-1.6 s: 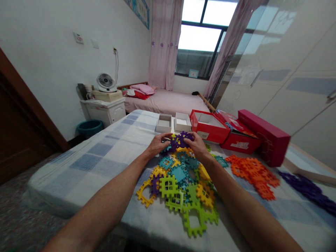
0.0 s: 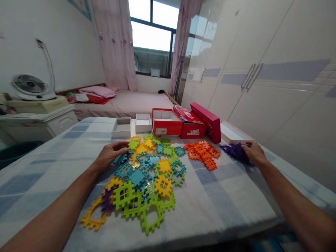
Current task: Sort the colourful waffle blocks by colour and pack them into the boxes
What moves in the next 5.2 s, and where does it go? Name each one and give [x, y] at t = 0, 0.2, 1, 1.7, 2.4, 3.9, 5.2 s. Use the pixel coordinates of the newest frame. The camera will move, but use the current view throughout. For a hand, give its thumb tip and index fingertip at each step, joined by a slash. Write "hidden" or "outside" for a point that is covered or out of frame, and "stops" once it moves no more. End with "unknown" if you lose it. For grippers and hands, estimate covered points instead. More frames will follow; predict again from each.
bunch of purple waffle blocks: hidden hidden hidden [133, 183] [131, 180] [98, 188] hidden
left hand: [131, 149]/[131, 143] [125, 146]/[127, 141] [124, 143]/[128, 138] [131, 146]/[132, 143] [129, 145]/[130, 143] [107, 137]/[110, 135] [121, 143]/[122, 142]

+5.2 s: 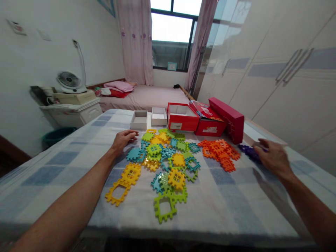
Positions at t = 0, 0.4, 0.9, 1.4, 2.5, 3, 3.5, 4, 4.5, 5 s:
bunch of yellow waffle blocks: hidden hidden hidden hidden hidden [166, 137] [155, 141] [155, 141] [153, 139] [181, 159]
green arch-frame waffle block: [165, 208] [165, 206] [155, 189] stops
left hand: [137, 134]/[138, 133] [139, 136]/[140, 134] [140, 136]/[140, 135] [141, 136]/[141, 135] [153, 145]/[155, 143] [143, 136]/[145, 133] [145, 140]/[147, 137] stops

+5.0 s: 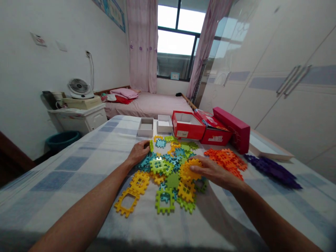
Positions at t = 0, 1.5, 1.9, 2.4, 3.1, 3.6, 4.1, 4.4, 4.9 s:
bunch of yellow waffle blocks: [191, 169] [233, 173] [274, 193] [271, 194] stops
yellow arch-frame waffle block: [128, 202] [128, 202] [128, 202] [128, 202] [128, 202] [126, 202] [124, 203] [121, 203] [125, 193]
yellow window waffle block: [140, 182] [140, 182] [140, 182] [140, 182] [140, 182] [134, 188] [132, 190] [134, 187] [135, 182]
yellow window waffle block: [186, 190] [186, 190] [186, 190] [186, 190] [162, 186] [131, 195] [130, 195] [132, 192] [134, 186]
right hand: [190, 165]/[190, 167] [231, 171]/[225, 169] [270, 188]/[267, 180] [211, 201]/[205, 184] [165, 198]/[160, 175] [119, 215]/[137, 177] [123, 212]/[133, 176] [125, 211]/[118, 186] [129, 203]/[123, 183]

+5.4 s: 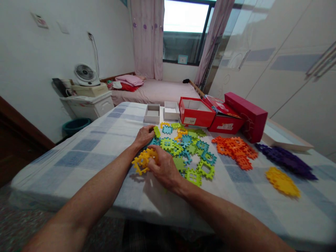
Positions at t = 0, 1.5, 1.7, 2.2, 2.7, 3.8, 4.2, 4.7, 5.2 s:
small green waffle block: [157, 132] [156, 132] [157, 131] [151, 135] hidden hidden hidden hidden hidden
yellow arch-frame waffle block: [143, 162] [270, 178] hidden hidden hidden hidden hidden hidden hidden
green window waffle block: [167, 144] [167, 144] [167, 144] [169, 143] [159, 133] [152, 129] [153, 129] [154, 131] [148, 131]
bunch of yellow waffle blocks: [164, 159] [164, 159] [164, 159] [164, 159] [165, 157] [192, 141] [288, 179] [296, 196] hidden
left hand: [155, 132]/[158, 128] [155, 133]/[157, 130] [155, 133]/[158, 130] [175, 149]/[177, 139] [165, 133]/[165, 136] [149, 125]/[151, 123] [149, 125]/[150, 124] [149, 126]/[151, 125] [161, 131]/[163, 127]
right hand: [151, 161]/[147, 148] [258, 178]/[258, 168] [257, 172]/[254, 164] [180, 171]/[174, 158] [171, 162]/[173, 153] [201, 139]/[197, 144] [306, 175]/[296, 174] [309, 187]/[309, 183] [270, 160]/[266, 151]

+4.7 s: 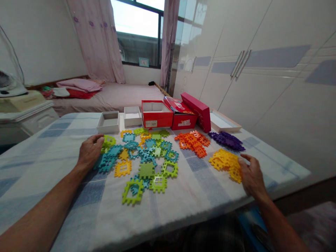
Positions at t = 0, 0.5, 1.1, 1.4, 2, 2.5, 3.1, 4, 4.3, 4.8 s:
green window waffle block: [108, 143] [98, 145] [81, 149] stops
yellow slotted waffle block: [123, 168] [123, 168] [122, 168] [124, 171] [142, 142] [139, 143] [124, 152] [228, 144] [235, 165] hidden
small yellow waffle block: [124, 154] [124, 154] [124, 154] [124, 154] [124, 154] [124, 154] [121, 155] [228, 144] hidden hidden
teal waffle block: hidden hidden hidden [130, 145] [127, 143] [127, 142] [106, 150] stops
left hand: [102, 138]/[106, 137] [117, 141]/[119, 136] [118, 145]/[120, 142] [130, 150]/[131, 143] [121, 142]/[124, 140] [125, 143]/[128, 143] [94, 138]/[94, 132] [96, 138]/[97, 135] [98, 138]/[98, 136] [97, 138]/[100, 134]
right hand: [239, 158]/[240, 154] [211, 146]/[209, 139] [120, 177]/[122, 166] [122, 178]/[122, 166] [141, 147]/[145, 140] [135, 150]/[139, 143] [121, 160]/[121, 148] [223, 146]/[227, 139] [242, 157]/[244, 157] [194, 143]/[190, 138]

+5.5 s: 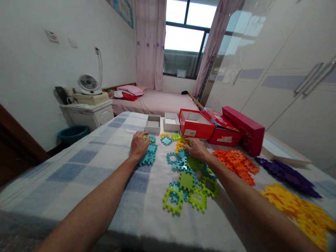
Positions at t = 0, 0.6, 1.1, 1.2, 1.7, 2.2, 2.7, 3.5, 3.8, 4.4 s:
yellow lattice waffle block: [181, 146] [181, 143] [182, 148] [180, 148] [179, 147] [179, 148] [184, 146] [180, 151] [180, 151] [331, 184]
left hand: [147, 137]/[149, 134] [181, 164]/[184, 156] [180, 162]/[175, 161] [178, 162]/[172, 162] [175, 159]/[170, 158] [176, 158]/[177, 153] [176, 158]/[174, 155] [176, 158]/[177, 158] [176, 157]/[176, 158] [175, 157]/[174, 155]
right hand: [185, 145]/[183, 141] [186, 138]/[185, 141] [184, 143]/[185, 147] [180, 148]/[182, 144] [179, 153]/[179, 142] [177, 148]/[182, 149] [186, 143]/[184, 144] [179, 156]/[181, 146] [179, 153]/[180, 146] [330, 182]/[332, 174]

